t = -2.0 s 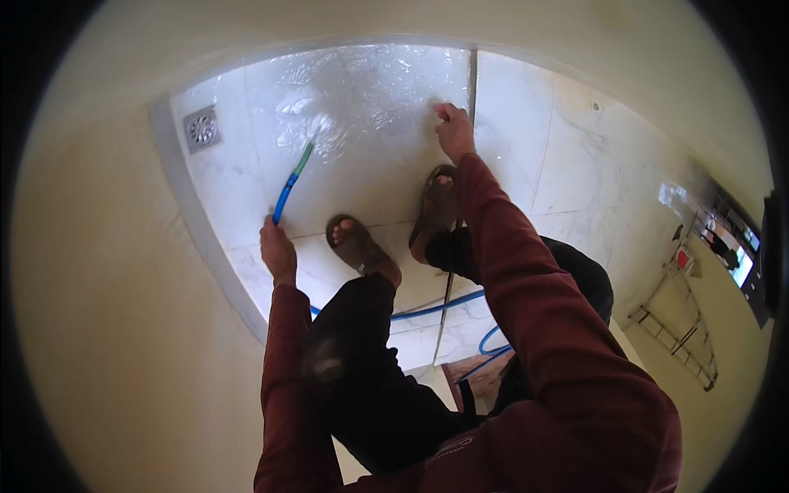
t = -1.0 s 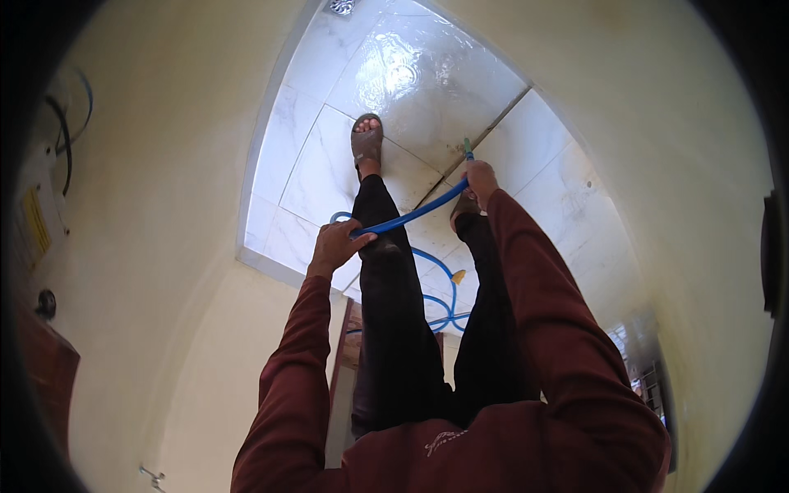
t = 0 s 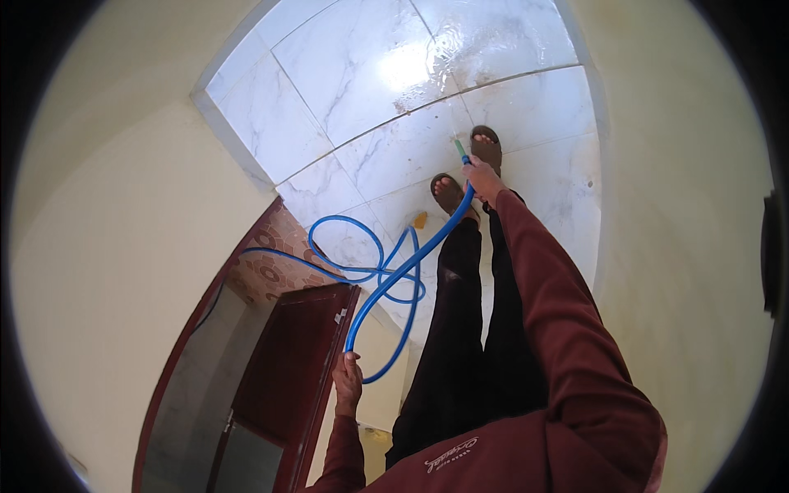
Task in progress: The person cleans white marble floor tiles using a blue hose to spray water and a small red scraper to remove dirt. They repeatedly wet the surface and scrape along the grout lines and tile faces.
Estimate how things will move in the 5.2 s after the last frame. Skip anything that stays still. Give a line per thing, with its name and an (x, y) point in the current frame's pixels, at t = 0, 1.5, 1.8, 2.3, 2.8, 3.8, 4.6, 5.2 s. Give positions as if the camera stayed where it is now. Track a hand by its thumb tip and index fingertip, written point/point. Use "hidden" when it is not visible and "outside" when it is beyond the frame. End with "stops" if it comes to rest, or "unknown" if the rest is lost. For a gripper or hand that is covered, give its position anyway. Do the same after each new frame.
blue hose with green tip: (467, 197) (427, 221) (410, 214) (384, 189) (377, 191) (377, 174) stops
small red scraper: hidden hidden hidden (421, 167) (405, 196) (404, 143) (406, 155) (409, 155)
left hand: (350, 354)/(357, 360) (354, 300)/(347, 290) (408, 224)/(401, 211) (383, 199)/(377, 191) (391, 192)/(390, 185) (383, 175)/(384, 164) stops
right hand: (463, 167)/(463, 158) (421, 208)/(434, 190) (411, 202)/(427, 187) (425, 173)/(421, 166) (399, 196)/(399, 188) (407, 145)/(410, 144) (413, 156)/(414, 156) (415, 157)/(416, 157)

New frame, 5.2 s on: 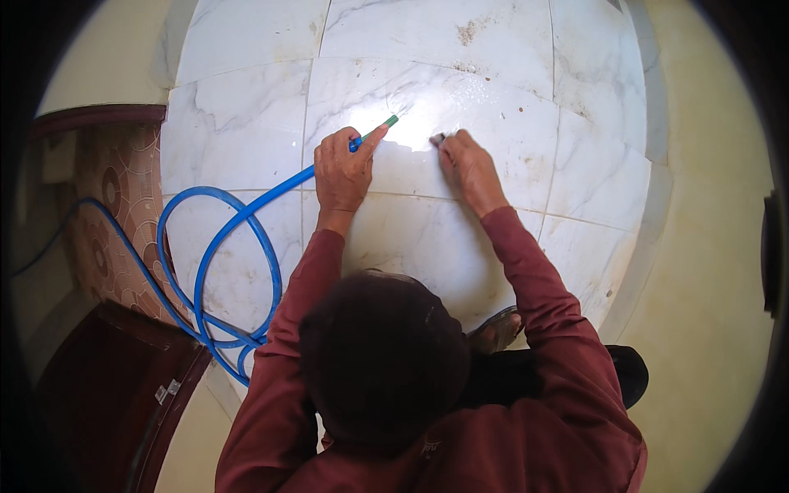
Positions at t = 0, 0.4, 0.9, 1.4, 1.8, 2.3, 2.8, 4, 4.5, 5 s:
blue hose with green tip: (355, 144) (356, 142) (360, 140) (346, 138) (333, 141) (460, 136) (553, 300) (552, 274) (569, 222) (573, 221)
small red scraper: (438, 139) (452, 118) (491, 109) (520, 101) (594, 230) (479, 411) (568, 344) (622, 254) (583, 335) (650, 203)
left hand: (366, 145)/(385, 125) (366, 147)/(386, 127) (367, 143)/(389, 122) (352, 150)/(376, 126) (347, 142)/(368, 122) (475, 152)/(480, 139) (548, 303)/(561, 295) (542, 272)/(567, 279) (558, 223)/(585, 224) (562, 223)/(587, 219)
right hand: (446, 148)/(450, 148) (459, 129)/(463, 128) (495, 118)/(493, 113) (522, 113)/(518, 109) (597, 237)/(599, 237) (480, 409)/(478, 411) (561, 336)/(568, 344) (612, 242)/(614, 242) (577, 336)/(585, 331) (646, 219)/(649, 207)

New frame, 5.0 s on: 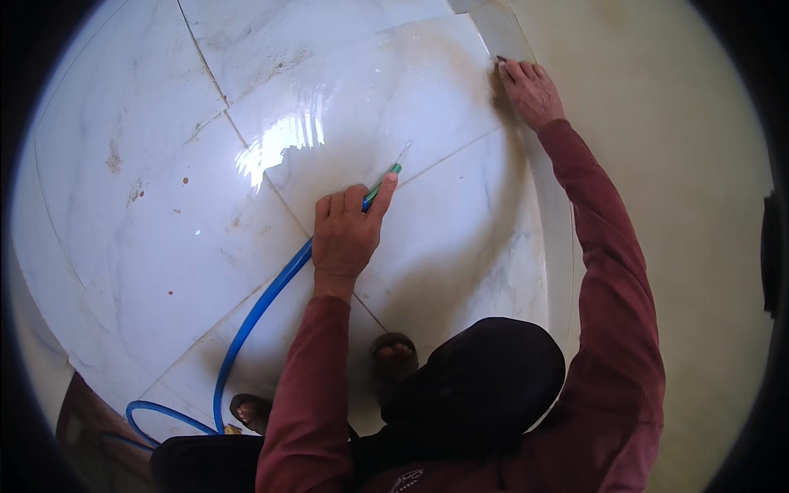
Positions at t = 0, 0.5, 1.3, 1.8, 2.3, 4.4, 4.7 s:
blue hose with green tip: (367, 203) (376, 204) (374, 205) (375, 207) (370, 204) (355, 195) (356, 192)
small red scraper: (503, 60) (492, 16) (490, 9) outside (533, 105) (560, 182) (543, 140)
right hand: (514, 83)/(506, 67) (501, 42)/(495, 24) (495, 30)/(484, 8) (479, 7)/outside (527, 144)/(526, 119) (552, 216)/(557, 191) (542, 192)/(543, 162)

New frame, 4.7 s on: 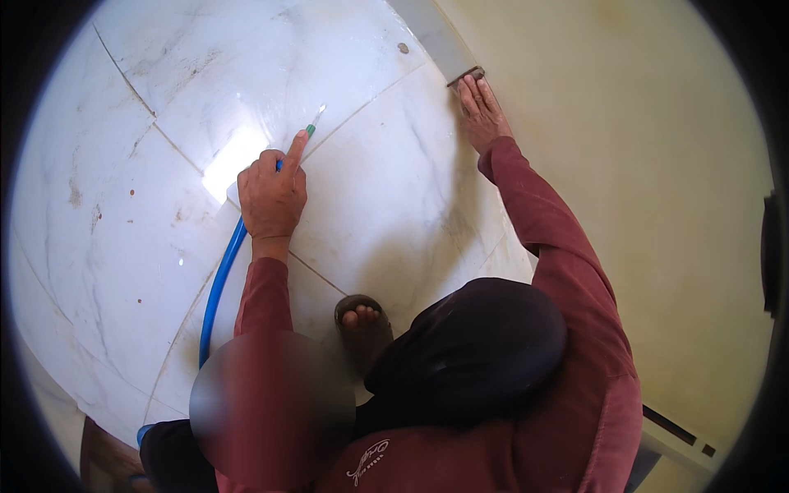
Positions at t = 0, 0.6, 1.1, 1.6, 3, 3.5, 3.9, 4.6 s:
blue hose with green tip: (280, 164) (284, 167) (271, 174) (279, 174) (473, 195) (412, 124) (454, 162) (449, 136)
small red scraper: (466, 76) (441, 58) (423, 72) (440, 155) (504, 243) (512, 225) (520, 259) (503, 177)
left hand: (293, 169)/(305, 134) (295, 169)/(309, 134) (280, 177)/(296, 137) (297, 161)/(302, 134) (469, 202)/(477, 184) (417, 132)/(424, 123) (458, 169)/(475, 163) (437, 134)/(460, 134)
right hand: (478, 127)/(471, 98) (434, 95)/(431, 72) (375, 88)/(407, 72) (397, 179)/(423, 155) (508, 242)/(507, 241) (516, 229)/(514, 228) (527, 253)/(523, 260) (512, 181)/(508, 186)

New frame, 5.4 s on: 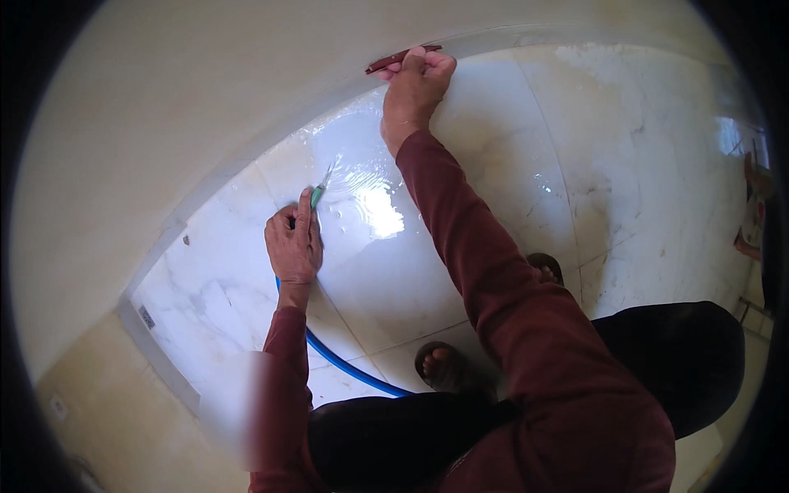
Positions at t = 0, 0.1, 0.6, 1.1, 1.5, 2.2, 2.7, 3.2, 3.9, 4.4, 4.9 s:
blue hose with green tip: (311, 206) (311, 208) (296, 241) (292, 241) (280, 252) (281, 261) (267, 261) (264, 266) (255, 260) (254, 284) (249, 291)
small red scraper: (402, 58) (445, 46) (451, 44) (409, 60) (386, 73) (301, 111) (240, 141) (292, 118) (203, 169) (207, 239) (303, 216)
left hand: (310, 216)/(309, 190) (311, 217)/(309, 191) (301, 238)/(297, 217) (299, 245)/(292, 222) (299, 244)/(290, 223) (300, 240)/(292, 223) (284, 233)/(272, 219) (282, 238)/(266, 225) (270, 236)/(252, 231) (256, 246)/(239, 240) (294, 222)/(309, 213)
right hand: (430, 43)/(433, 49) (461, 37)/(466, 41) (462, 36)/(461, 36) (421, 64)/(424, 63) (401, 86)/(397, 83) (318, 109)/(306, 116) (266, 132)/(263, 132) (317, 114)/(298, 127) (213, 169)/(215, 173) (215, 236)/(210, 230) (297, 212)/(297, 204)

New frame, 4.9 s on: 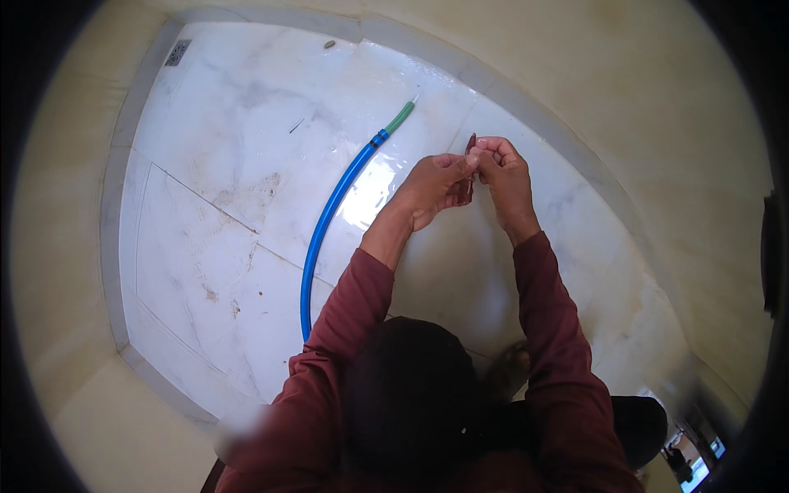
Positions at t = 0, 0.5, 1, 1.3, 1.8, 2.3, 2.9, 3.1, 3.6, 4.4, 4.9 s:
small red scraper: (471, 158) (319, 17) (371, 20) (377, 21) (509, 86) (505, 82) (457, 73) (476, 90) (444, 94) (412, 89) (415, 104)
left hand: (471, 154)/(474, 161) (323, 24)/(316, 17) (408, 24)/(371, 25) (414, 24)/(375, 24) (541, 101)/(496, 78) (544, 99)/(498, 81) (494, 77)/(452, 74) (510, 109)/(472, 91) (451, 123)/(446, 94) (400, 101)/(410, 78) (404, 120)/(415, 96)
right hand: (473, 150)/(473, 146) (556, 195)/(562, 176) (560, 199)/(564, 181) (560, 198)/(565, 178) stops

